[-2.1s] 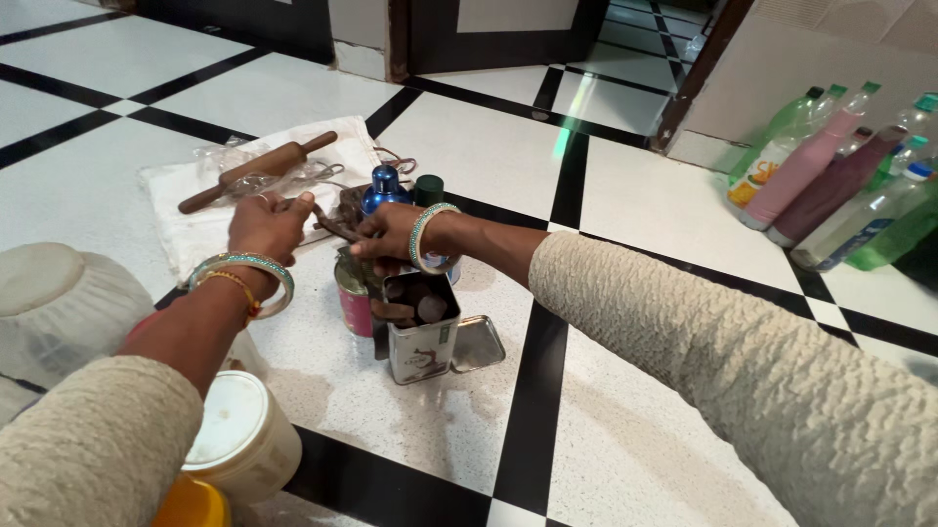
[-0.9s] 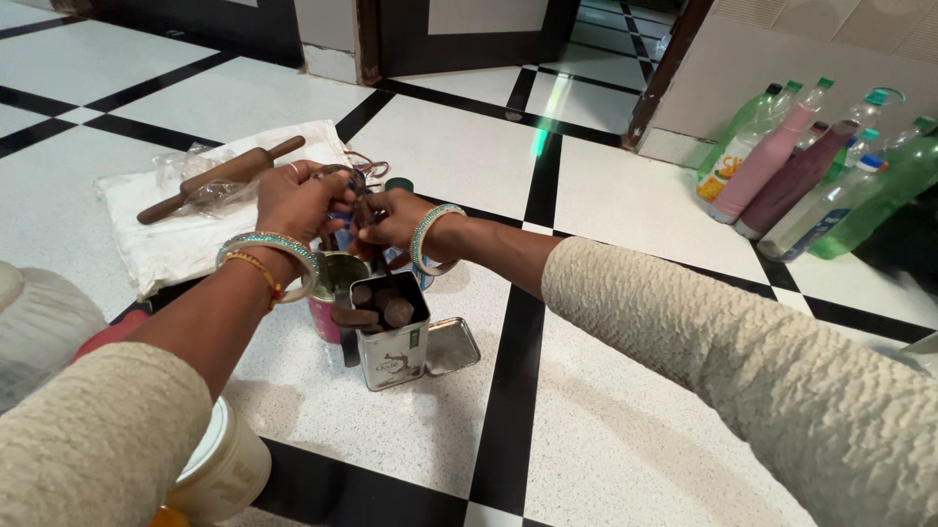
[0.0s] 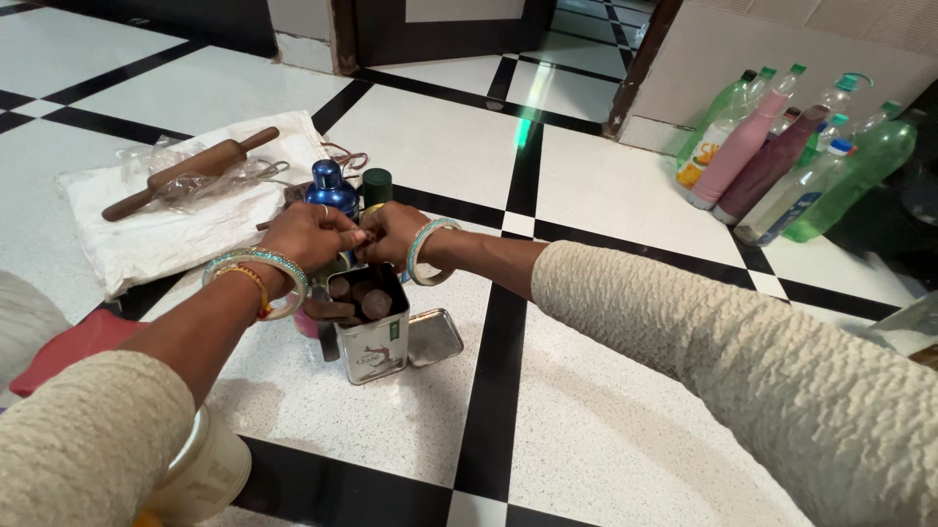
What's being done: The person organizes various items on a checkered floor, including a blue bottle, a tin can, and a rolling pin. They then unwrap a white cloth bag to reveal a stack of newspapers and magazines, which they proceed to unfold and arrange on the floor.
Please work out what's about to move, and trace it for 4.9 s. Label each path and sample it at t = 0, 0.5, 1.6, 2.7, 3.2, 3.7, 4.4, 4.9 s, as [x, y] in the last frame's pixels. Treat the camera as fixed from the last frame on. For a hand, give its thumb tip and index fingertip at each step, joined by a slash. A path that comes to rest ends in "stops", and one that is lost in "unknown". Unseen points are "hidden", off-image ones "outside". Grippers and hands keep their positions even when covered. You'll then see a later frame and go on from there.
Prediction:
curved dark metal sickle blade: [356, 242] [360, 265] [311, 266] [303, 263] [299, 225] [281, 201] [320, 189] [352, 173]
left hand: [363, 240]/[351, 237] [346, 238]/[336, 248] [299, 280]/[302, 282] [297, 270]/[292, 278] [285, 209]/[253, 223] [244, 181]/[241, 193] [294, 166]/[279, 201] [345, 174]/[332, 190]
right hand: [362, 259]/[365, 252] [387, 266]/[385, 263] [363, 260]/[347, 263] [344, 246]/[338, 242] [282, 201]/[299, 215] [305, 208]/[333, 233] [379, 189]/[399, 215] [367, 197]/[354, 170]

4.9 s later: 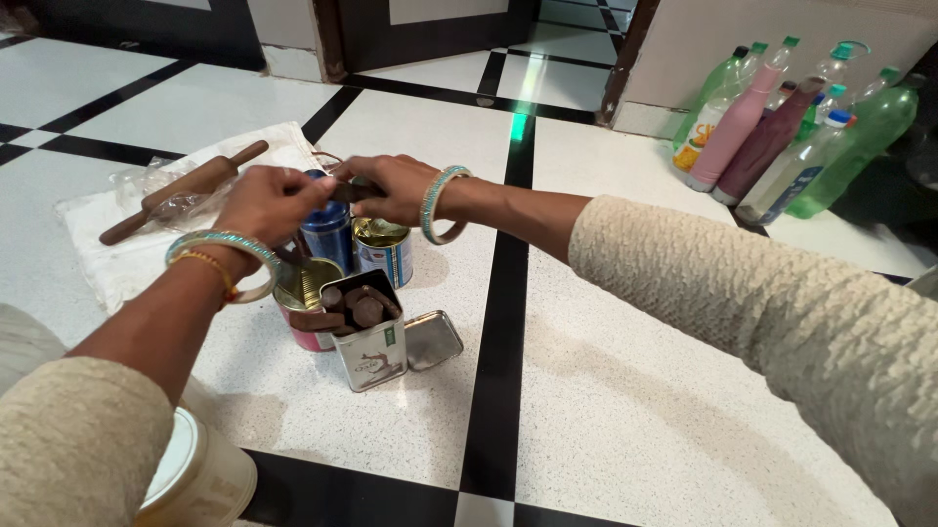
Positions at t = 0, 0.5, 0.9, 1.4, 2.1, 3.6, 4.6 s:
curved dark metal sickle blade: [340, 189] [313, 167] [306, 147] [317, 162] [344, 242] [350, 285] [341, 301]
left hand: [332, 190]/[322, 207] [298, 180]/[299, 191] [248, 165]/[276, 153] [273, 150]/[276, 148] [334, 239]/[325, 237] [335, 302]/[324, 313] [313, 390]/[345, 328]
right hand: [356, 212]/[342, 185] [349, 188]/[334, 178] [351, 176]/[334, 164] [354, 203]/[341, 195] [379, 271]/[371, 260] [385, 292]/[378, 276] [393, 289]/[341, 275]

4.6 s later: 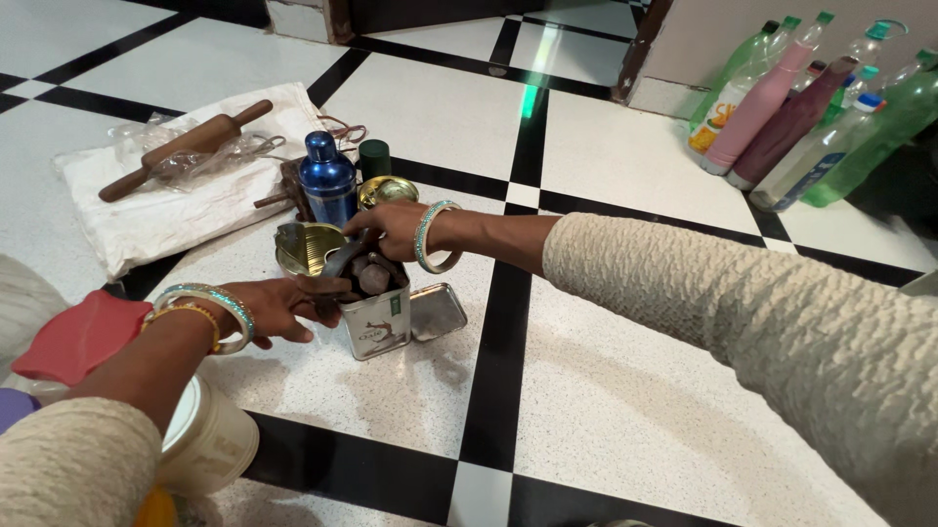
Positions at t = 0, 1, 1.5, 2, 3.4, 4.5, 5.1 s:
open pink tin can: [309, 261] [309, 261] [309, 261] [311, 259] [294, 274] [298, 284] [298, 284]
left hand: [314, 343]/[347, 285] [328, 325]/[336, 268] [297, 246]/[294, 220] [306, 249]/[271, 253] [276, 243]/[261, 252] [311, 209]/[294, 215] [321, 240]/[306, 231]
right hand: [396, 248]/[344, 231] [391, 281]/[349, 243] [357, 246]/[306, 226] [343, 252]/[300, 232] [393, 226]/[358, 215] [438, 211]/[405, 206] [408, 300]/[385, 268]

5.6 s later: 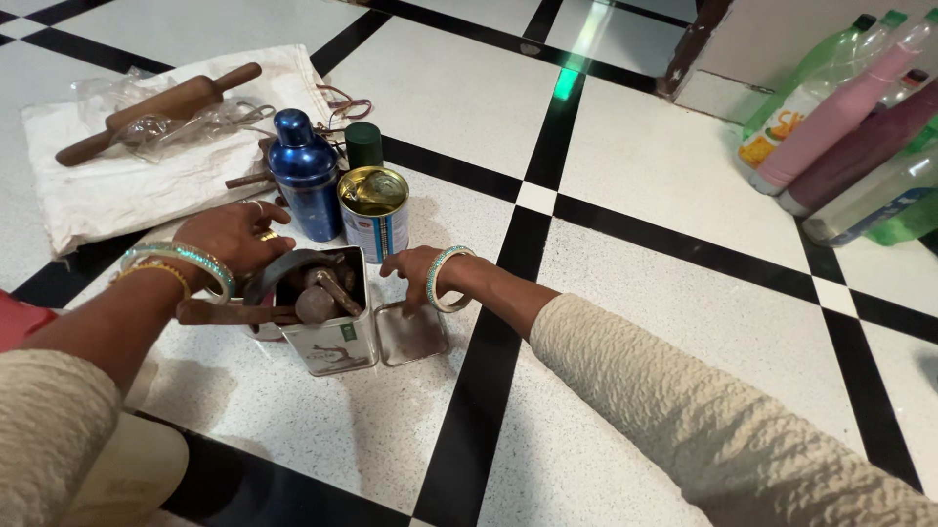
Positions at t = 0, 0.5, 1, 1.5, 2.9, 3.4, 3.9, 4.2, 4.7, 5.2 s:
square metal tin lid: [409, 332] [396, 328] [407, 307] [383, 215] [220, 242] [218, 265] [230, 267] [235, 267] [252, 262] [257, 263]
left hand: [293, 245]/[284, 218] [346, 232]/[336, 213] [362, 230]/[347, 213] [356, 185]/[338, 160] [231, 237]/[235, 207] [238, 263]/[230, 235] [228, 255]/[214, 224] [245, 221]/[243, 206] [286, 267]/[299, 265] [281, 274]/[291, 271]
right hand: [411, 320]/[387, 272] [414, 375]/[390, 295] [415, 354]/[417, 294] [381, 239]/[396, 227] [266, 210]/[258, 199] [257, 240]/[250, 232] [275, 240]/[259, 212] [294, 239]/[300, 234] [362, 267]/[355, 254] [355, 258]/[347, 261]

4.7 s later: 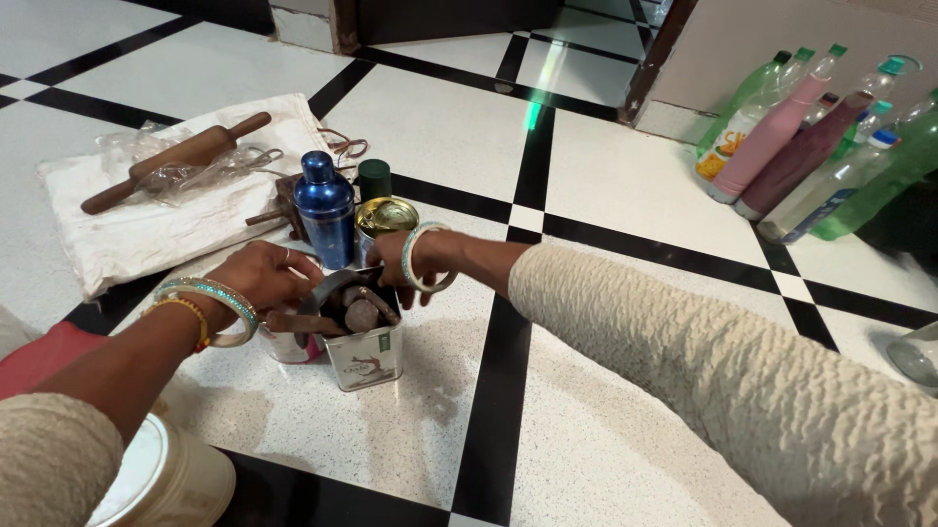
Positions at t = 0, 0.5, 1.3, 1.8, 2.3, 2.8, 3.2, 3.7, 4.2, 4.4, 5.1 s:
square white tin holding tools: [362, 338] [360, 344] [306, 373] [303, 371] [296, 369] [313, 366] [321, 359] [320, 364] [317, 364] [313, 362] [330, 350]
square metal tin lid: [298, 278] [298, 280] [276, 267] stops
left hand: [312, 288]/[323, 286] [306, 295]/[314, 293] [233, 295]/[233, 299] [172, 231]/[197, 275] [163, 217]/[223, 293] [198, 227]/[252, 297] [264, 275]/[265, 310] [276, 288]/[267, 337] [272, 284]/[248, 338] [268, 289]/[261, 331] [247, 276]/[229, 239]
right hand: [383, 282]/[372, 273] [375, 276]/[366, 279] [343, 322]/[349, 334] [329, 315]/[343, 332] [332, 315]/[349, 329] [349, 306]/[359, 323] [361, 303]/[372, 315] [357, 316]/[363, 318] [348, 367]/[353, 310] [324, 411]/[345, 288] [350, 380]/[347, 286]

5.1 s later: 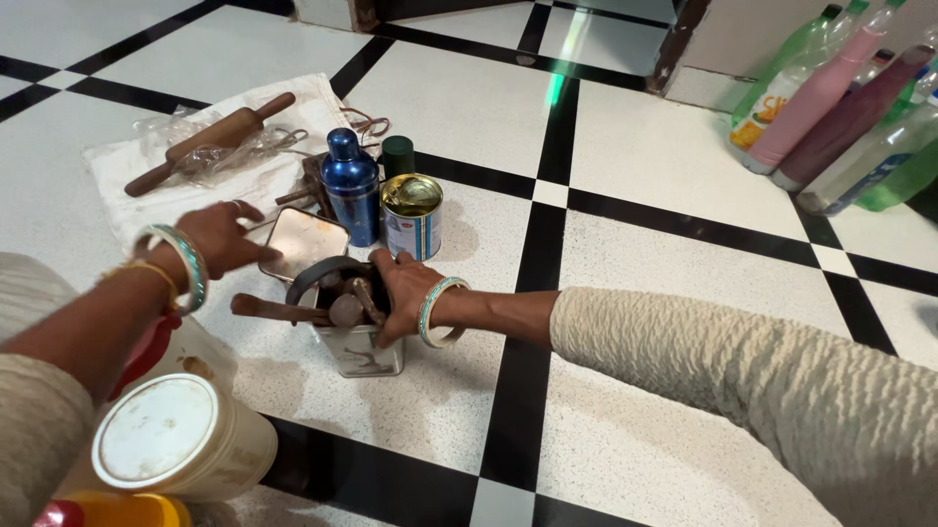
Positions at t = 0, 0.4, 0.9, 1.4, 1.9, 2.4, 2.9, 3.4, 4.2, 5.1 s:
square white tin holding tools: [361, 326] [367, 320] [371, 315] [359, 294] [347, 280] [343, 279] [346, 272] [365, 286] stops
square metal tin lid: [303, 243] [323, 243] [316, 243] [275, 248] [277, 261] [277, 268] [258, 264] [239, 261] stops
open pink tin can: [298, 293] [305, 290] [316, 286] [282, 298] [287, 300] [282, 304] [285, 305] [291, 291] stops
blue and white can with gold top: [412, 217] [412, 217] [412, 217] [412, 217] [412, 217] [412, 217] [412, 217] [416, 209] [413, 211] [422, 256]
left hand: [279, 256]/[260, 220] [300, 302]/[338, 208] [310, 304]/[322, 216] [302, 288]/[249, 230] [308, 288]/[260, 247] [309, 288]/[255, 274] [280, 269]/[280, 248] [379, 256]/[369, 232] [367, 278]/[387, 236] [362, 272]/[395, 221]
right hand: [381, 355]/[375, 264] [397, 339]/[380, 249] [396, 331]/[383, 243] [373, 318]/[389, 236] [339, 295]/[388, 225] [314, 291]/[380, 227] [373, 300]/[388, 211] [408, 273]/[418, 207] [421, 268]/[424, 217] [429, 275]/[441, 263]

